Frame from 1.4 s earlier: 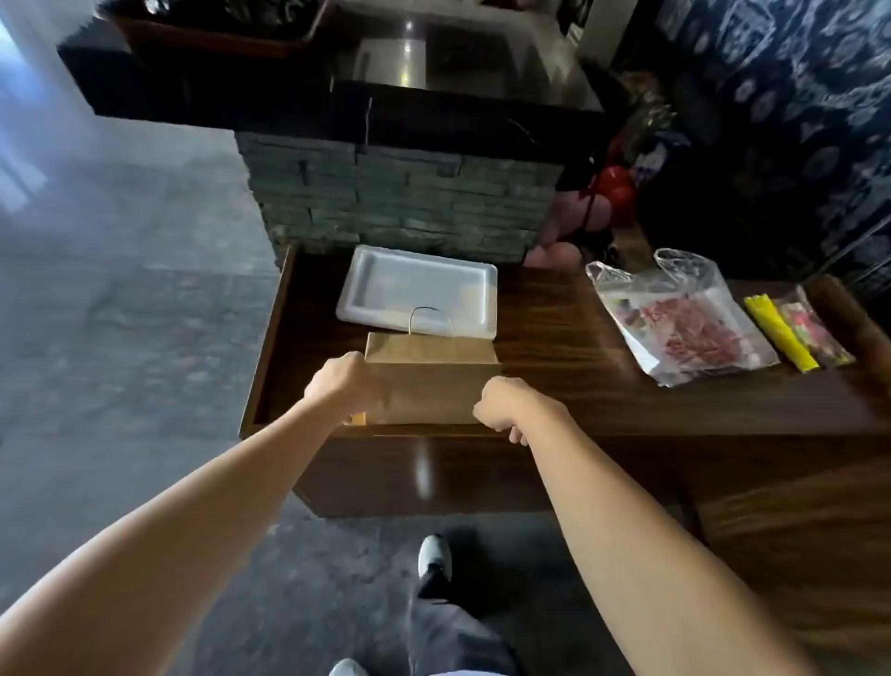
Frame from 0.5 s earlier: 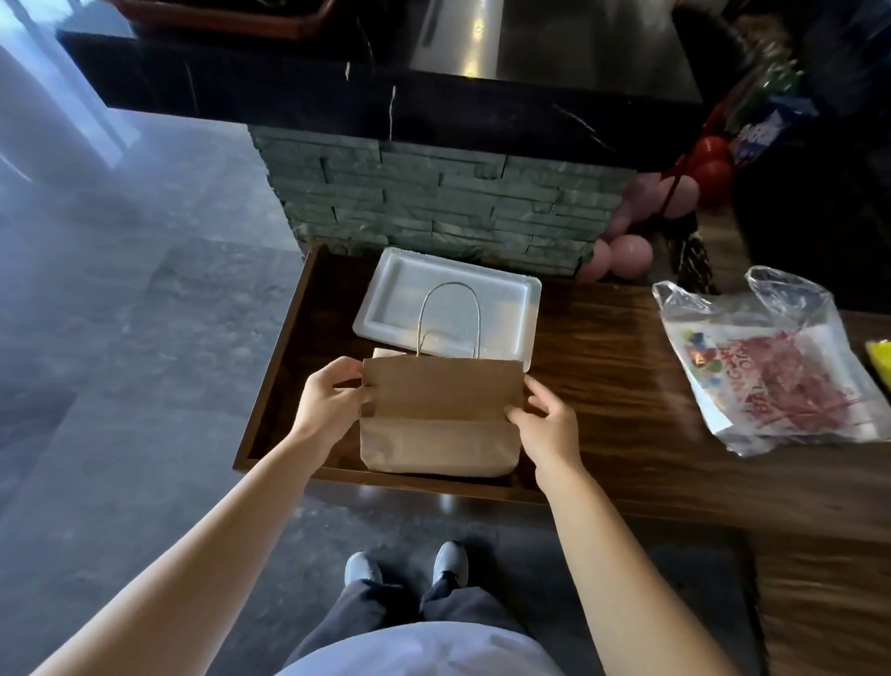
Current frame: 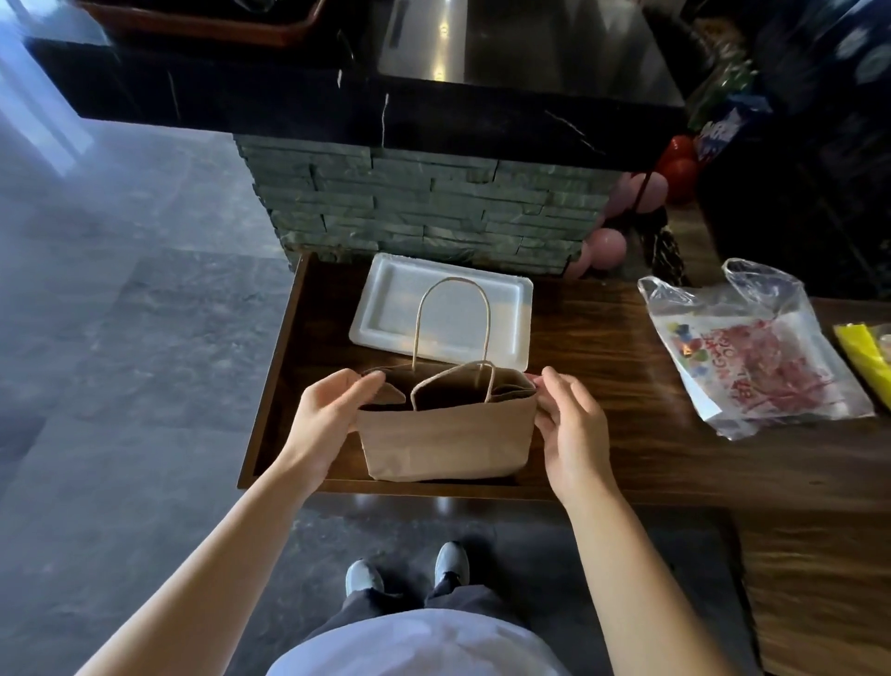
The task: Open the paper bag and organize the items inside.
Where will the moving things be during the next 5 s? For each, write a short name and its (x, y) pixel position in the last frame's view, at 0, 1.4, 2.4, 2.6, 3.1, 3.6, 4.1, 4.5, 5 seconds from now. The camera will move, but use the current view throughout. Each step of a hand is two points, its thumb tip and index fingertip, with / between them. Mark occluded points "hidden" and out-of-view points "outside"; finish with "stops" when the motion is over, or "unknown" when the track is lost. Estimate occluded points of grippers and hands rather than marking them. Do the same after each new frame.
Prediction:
brown paper bag with handles: (447, 425) (454, 403) (439, 412) (438, 414) (454, 420) (453, 418) (453, 413) (455, 419) (454, 427)
left hand: (380, 376)/(380, 402) (367, 438)/(355, 340) (370, 438)/(361, 351) (375, 437)/(359, 355) (378, 441)/(366, 360) (378, 449)/(364, 362) (383, 438)/(369, 352) (381, 444)/(372, 358) (377, 451)/(371, 367)
right hand: (544, 372)/(528, 376) (457, 440)/(411, 371) (397, 446)/(384, 432) (393, 438)/(392, 429) (431, 444)/(430, 428) (412, 430)/(419, 408) (424, 389)/(427, 383) (439, 382)/(429, 402) (413, 471)/(426, 461)

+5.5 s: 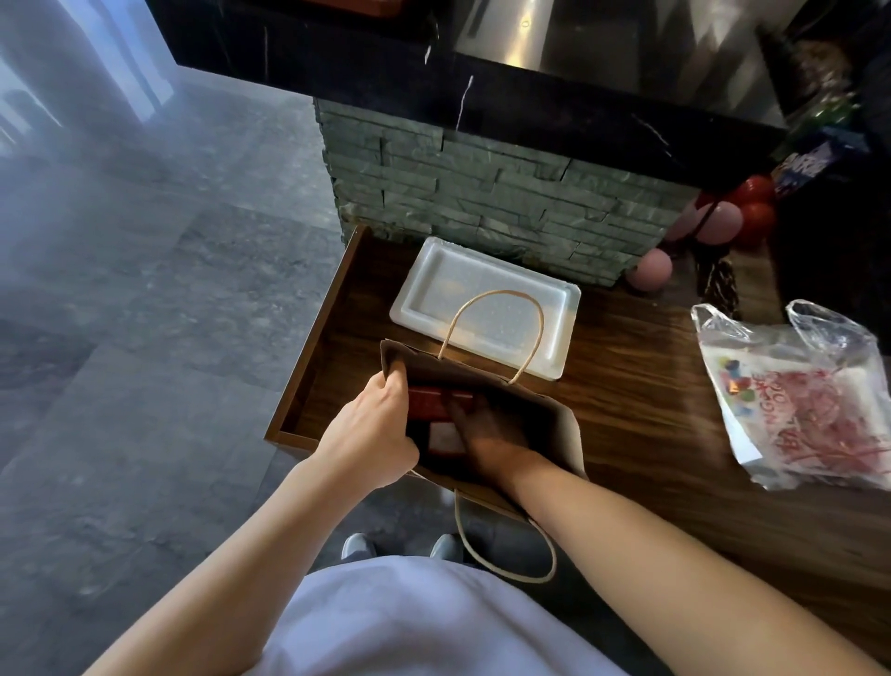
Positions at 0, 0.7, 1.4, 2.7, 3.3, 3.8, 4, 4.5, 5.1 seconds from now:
brown paper bag with handles: (482, 429) (489, 427) (488, 421) stops
red box: (439, 404) (447, 427) (445, 425) (462, 419) (443, 421) stops
small tan round container: (447, 438) hidden hidden hidden hidden hidden hidden (491, 416) (495, 439)
right hand: (447, 429)/(450, 396) (471, 430)/(463, 404) (468, 456)/(472, 444) (476, 419)/(473, 374) (448, 399)/(446, 399) (456, 395)/(461, 396) (475, 391)/(467, 399) (488, 415)/(491, 403) (496, 447)/(498, 445)

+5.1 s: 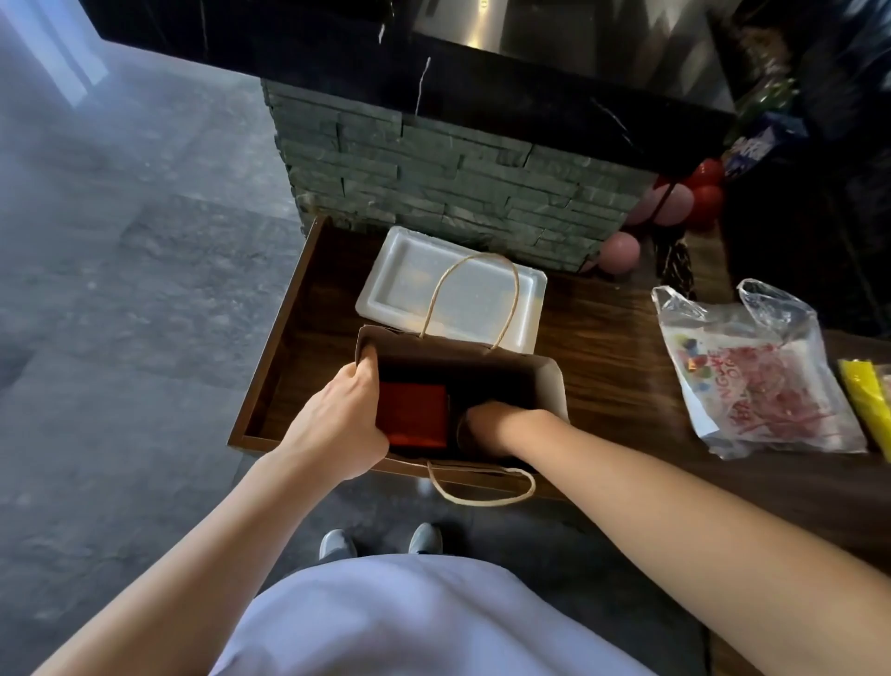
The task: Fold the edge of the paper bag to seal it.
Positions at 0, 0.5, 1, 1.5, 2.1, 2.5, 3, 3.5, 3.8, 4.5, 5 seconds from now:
brown paper bag with handles: (459, 407) (454, 396) (453, 403) (451, 410) (450, 412) (453, 412) (453, 399) (450, 401) (450, 399) (443, 403) (449, 384)
small tan round container: (468, 431) (483, 413) stops
left hand: (374, 422)/(375, 331) (358, 414)/(386, 325) (404, 397)/(382, 292) (366, 411)/(398, 380) (381, 409)/(401, 335) (391, 399)/(400, 345) (380, 421)/(393, 369) (387, 385)/(401, 370) (398, 372)/(403, 357) (333, 354)/(336, 370) (360, 337)/(341, 368)
right hand: (469, 438)/(471, 436) (588, 407)/(574, 361) (492, 474)/(501, 441) (492, 444)/(504, 409) (496, 439)/(517, 379) (509, 423)/(528, 387) (498, 445)/(508, 406) (511, 409)/(517, 398) (518, 400)/(521, 380) (552, 406)/(557, 390) (545, 381)/(562, 409)

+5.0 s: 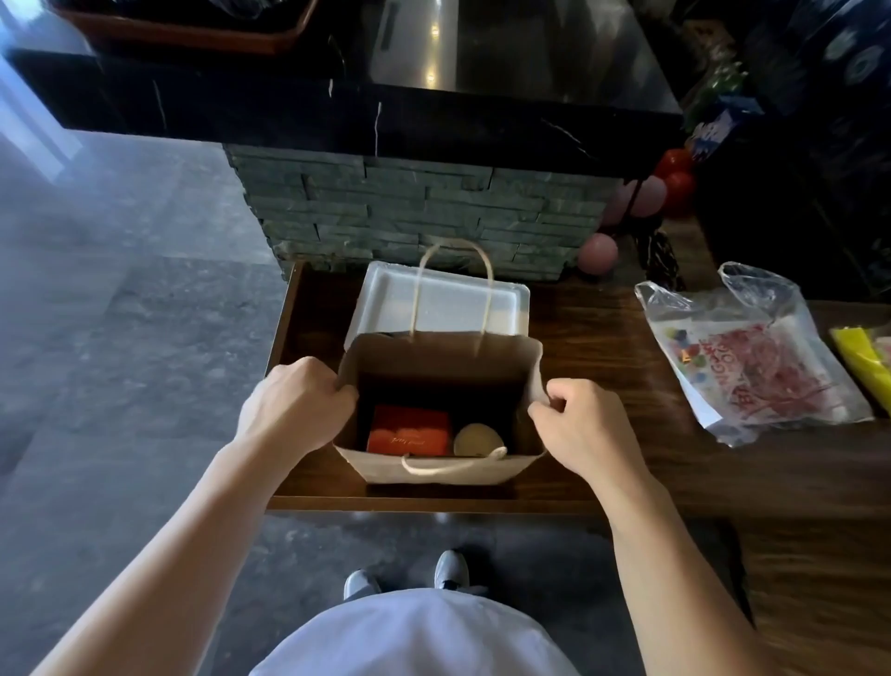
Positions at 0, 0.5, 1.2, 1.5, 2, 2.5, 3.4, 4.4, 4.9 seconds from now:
brown paper bag with handles: (440, 418) (428, 416) (437, 427) (431, 428) (432, 426) (430, 428) (431, 421) (429, 441) (427, 441)
left hand: (346, 384)/(331, 418) (348, 364)/(339, 401) (361, 429)/(378, 396) (375, 400)/(382, 385) (364, 439)/(369, 382) (375, 462)/(384, 422) (366, 393)/(355, 380) (379, 433)/(380, 414) (398, 423)/(398, 419)
right hand: (535, 401)/(555, 428) (494, 413)/(514, 432) (497, 437)/(495, 417) (495, 414)/(496, 406) (499, 416)/(515, 389) (479, 442)/(495, 397) (487, 430)/(498, 419) (486, 445)/(488, 428) (467, 432)/(465, 425)

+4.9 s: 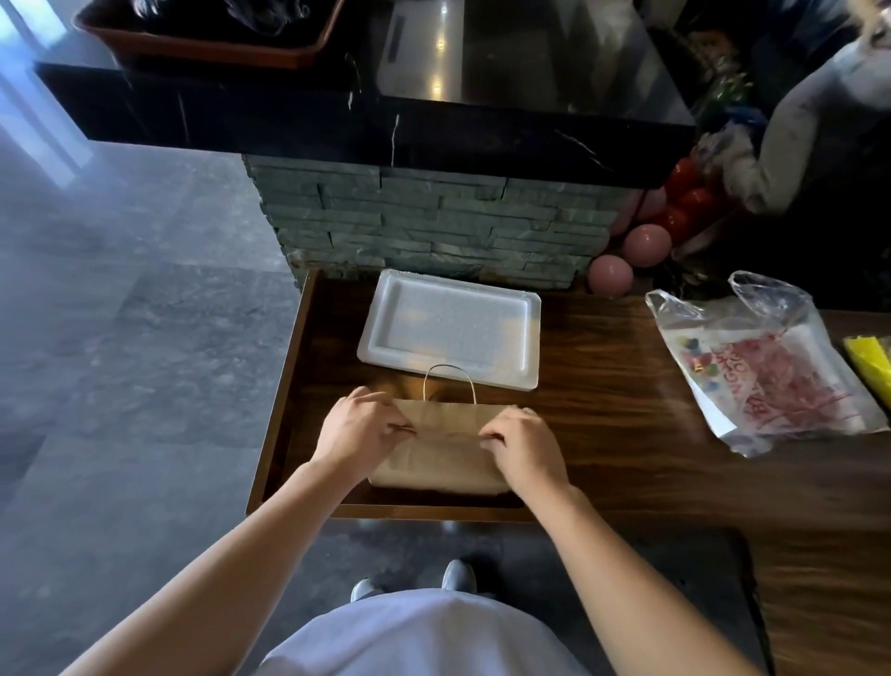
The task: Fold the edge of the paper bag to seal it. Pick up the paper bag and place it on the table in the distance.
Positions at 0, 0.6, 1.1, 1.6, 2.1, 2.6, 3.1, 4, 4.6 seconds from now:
brown paper bag with handles: (443, 449) (445, 451) (451, 451) (453, 452) (301, 478) outside hidden hidden hidden
left hand: (414, 430)/(413, 426) (388, 450)/(392, 421) (420, 460)/(407, 407) (412, 452)/(411, 441) (242, 474)/(239, 472) outside unknown
right hand: (482, 440)/(480, 432) (497, 457)/(496, 431) (483, 469)/(487, 416) (490, 446)/(492, 433) (350, 421)/(355, 425) outside unknown

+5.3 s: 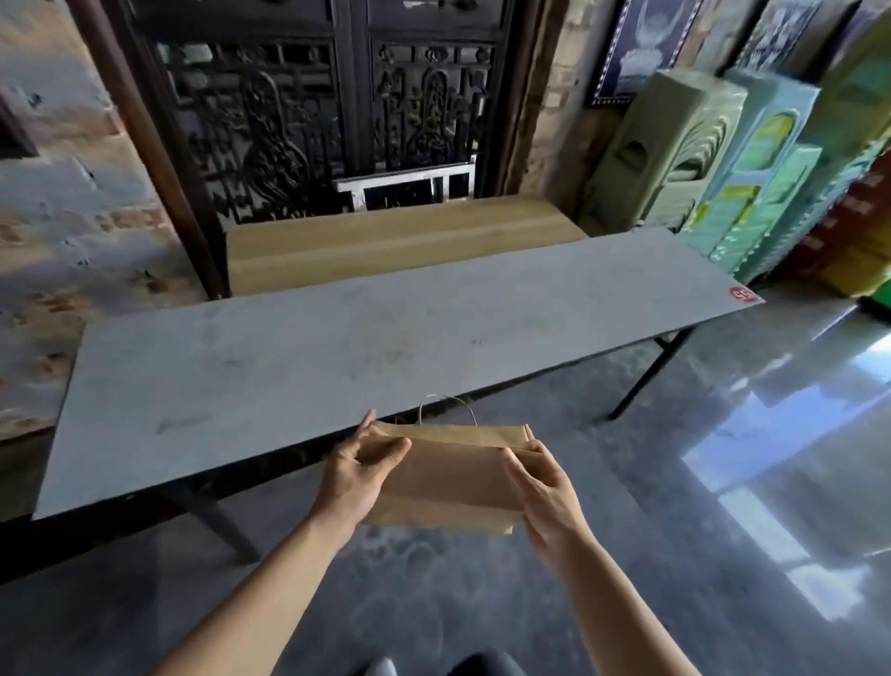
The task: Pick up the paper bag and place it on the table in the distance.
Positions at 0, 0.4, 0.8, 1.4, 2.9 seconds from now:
brown paper bag with handles: (445, 478) (489, 310) (497, 271) (475, 281) (475, 292)
left hand: (410, 444)/(403, 453) (460, 296)/(459, 303) (470, 259)/(466, 270) (453, 270)/(452, 270) (440, 284)/(433, 286)
right hand: (501, 453)/(494, 466) (518, 291)/(516, 303) (523, 245)/(524, 268) (498, 270)/(493, 271) (509, 272)/(501, 275)

